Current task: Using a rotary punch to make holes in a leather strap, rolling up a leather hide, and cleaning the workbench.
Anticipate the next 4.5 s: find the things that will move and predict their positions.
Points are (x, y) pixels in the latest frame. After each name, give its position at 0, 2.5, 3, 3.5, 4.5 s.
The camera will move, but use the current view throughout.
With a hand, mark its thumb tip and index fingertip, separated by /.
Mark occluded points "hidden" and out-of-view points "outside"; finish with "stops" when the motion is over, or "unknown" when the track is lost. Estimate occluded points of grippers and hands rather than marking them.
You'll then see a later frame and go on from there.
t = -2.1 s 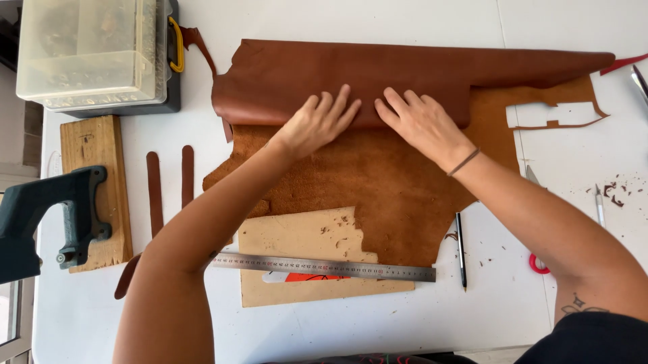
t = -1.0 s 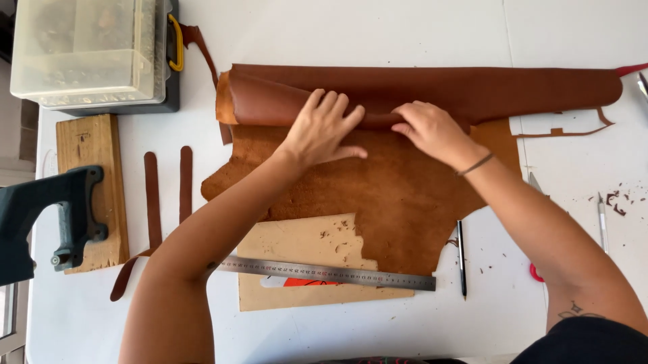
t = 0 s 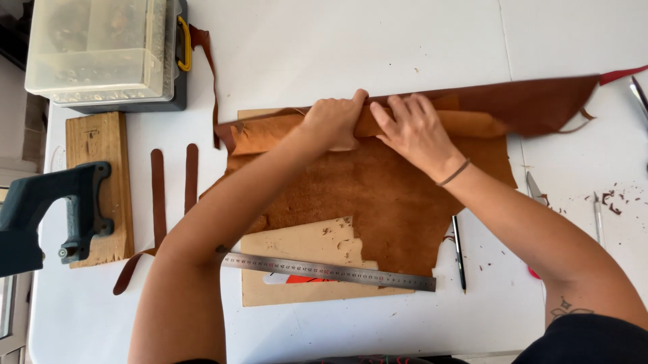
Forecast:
brown leather hide: (375, 162) (369, 69) (360, 121) (385, 117) (375, 117)
left hand: (348, 142)/(358, 108) (297, 92)/(330, 75) (324, 156)/(314, 131) (317, 141)/(309, 123) (338, 119)/(322, 124)

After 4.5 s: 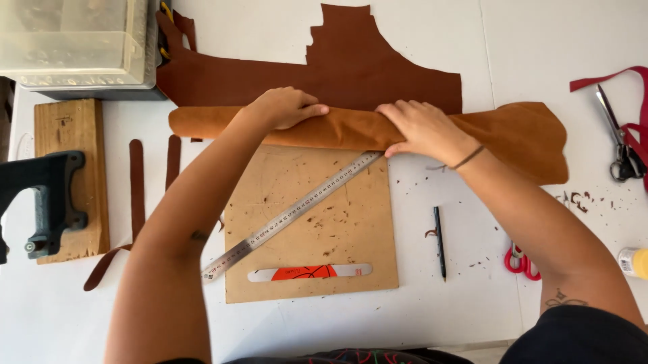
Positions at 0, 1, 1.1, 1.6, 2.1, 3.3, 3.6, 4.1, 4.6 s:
brown leather hide: (364, 111) (367, 72) (366, 65) (373, 56) (414, 30) (404, 19) stops
steel ruler: (296, 210) (296, 210) (296, 210) (296, 210) (296, 210) (314, 206) (305, 182) (246, 198) (225, 183)
black pen: (440, 243) (440, 243) (440, 243) (440, 243) (440, 243) (483, 211) (476, 204) (262, 201) (237, 165)
rounded leather strap: (116, 252) (116, 252) (116, 252) (116, 252) (116, 252) (116, 252) (116, 252) (116, 252) (140, 259)
left hand: (328, 111)/(312, 116) (327, 86)/(317, 72) (330, 65)/(317, 50) (331, 81)/(333, 39) (364, 36)/(381, 8) (231, 264)/(221, 268) (231, 270)/(225, 276) (207, 309)/(228, 311) (139, 255)/(139, 252)
right hand: (382, 160)/(382, 111) (348, 96)/(360, 57) (358, 82)/(361, 43) (362, 73)/(362, 33) (422, 43)/(420, 7) (482, 217)/(487, 213) (461, 206)/(462, 208) (239, 208)/(250, 212) (212, 182)/(222, 180)

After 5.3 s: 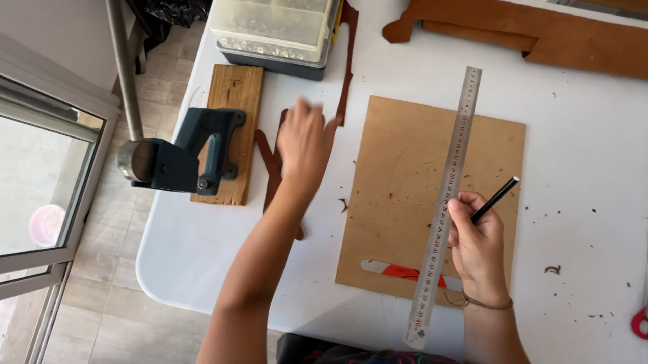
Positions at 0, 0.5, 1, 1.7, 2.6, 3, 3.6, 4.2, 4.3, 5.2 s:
steel ruler: (446, 207) (471, 221) (432, 156) (275, 195) (268, 187) stops
black pen: (489, 204) (519, 237) (477, 146) (285, 204) (309, 123) (301, 139) stops
thin irregular leather scrap: (348, 71) (346, 46) (351, 308) (246, 337) (352, 301) (456, 295) outside hidden hidden hidden
tan cutting board: (433, 200) (433, 200) (433, 200) (433, 200) (433, 200) (433, 200) (433, 200) (431, 208) (434, 203) (496, 101)
orange and white nail file: (413, 275) (413, 275) (413, 275) (413, 275) (413, 275) (413, 275) (413, 275) (427, 274) (428, 269) (541, 263)
left hand: (336, 124)/(315, 119) (340, 79)/(343, 74) (315, 296)/(310, 304) (254, 356)/(247, 339) (342, 311)/(341, 317) (429, 289)/(434, 275) (358, 269)/(338, 243) (370, 234)/(380, 246) (384, 232)/(388, 237) (420, 184)/(424, 175)
right hand: (451, 203)/(452, 202) (485, 232)/(479, 231) (440, 162)/(447, 169) (278, 212)/(291, 228) (289, 157)/(297, 131) (452, 316)/(424, 260) outside (471, 294)/(485, 271) (472, 299)/(485, 281) outside

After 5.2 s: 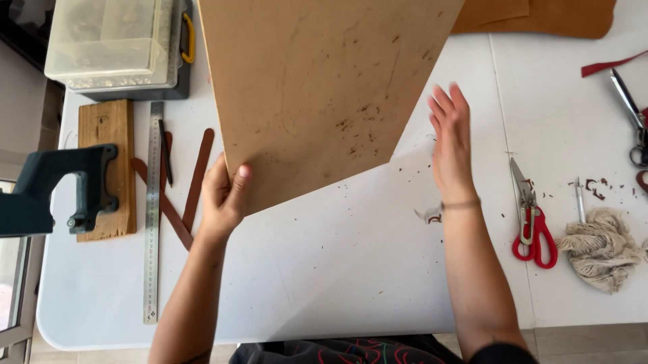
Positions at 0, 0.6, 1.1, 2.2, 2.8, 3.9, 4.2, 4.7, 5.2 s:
tan cutting board: (319, 81) (309, 59) (317, 44) (289, 79) (267, 100) (254, 93) (306, 110) (230, 75) (20, 115)
orange and white nail file: (386, 208) (436, 180) stops
cream yarn rag: (601, 250) (611, 260) (645, 261) (395, 36) (337, 166) (342, 180) (250, 42) (314, 167) (271, 82)
left hand: (242, 169)/(252, 161) (224, 105)/(235, 106) (229, 87)/(241, 95) (199, 102)/(219, 90) (166, 112)/(187, 122) (146, 102)/(169, 93) (193, 100)/(222, 96) (53, 55)/(97, 42) outside
right hand: (457, 114)/(453, 89) (580, 188)/(605, 191) (644, 255)/outside (380, 28)/(378, 31) (326, 181)/(319, 178) (330, 193)/(324, 196) (272, 50)/(232, 24) (310, 176)/(301, 149) (277, 95)/(263, 77)

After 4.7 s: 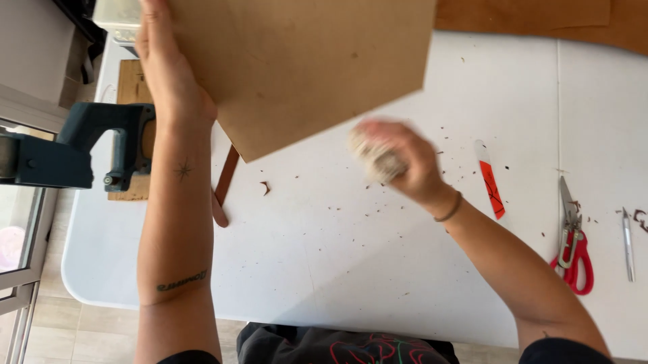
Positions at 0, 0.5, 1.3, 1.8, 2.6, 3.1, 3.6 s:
tan cutting board: (299, 45) (91, 59) outside (46, 78) outside outside outside
cream yarn rag: (378, 157) (325, 60) (240, 86) (254, 169) (421, 181) (441, 175) (413, 127)
left hand: outside (13, 150)/(41, 116) outside (1, 170)/(23, 126) outside (101, 41)/(114, 44) (118, 59)/(122, 62)
right hand: (376, 166)/(370, 136) (328, 75)/(318, 53) (247, 96)/(231, 95) (271, 183)/(247, 185) (445, 186)/(425, 188) (464, 182)/(448, 175) (428, 162)/(431, 131)

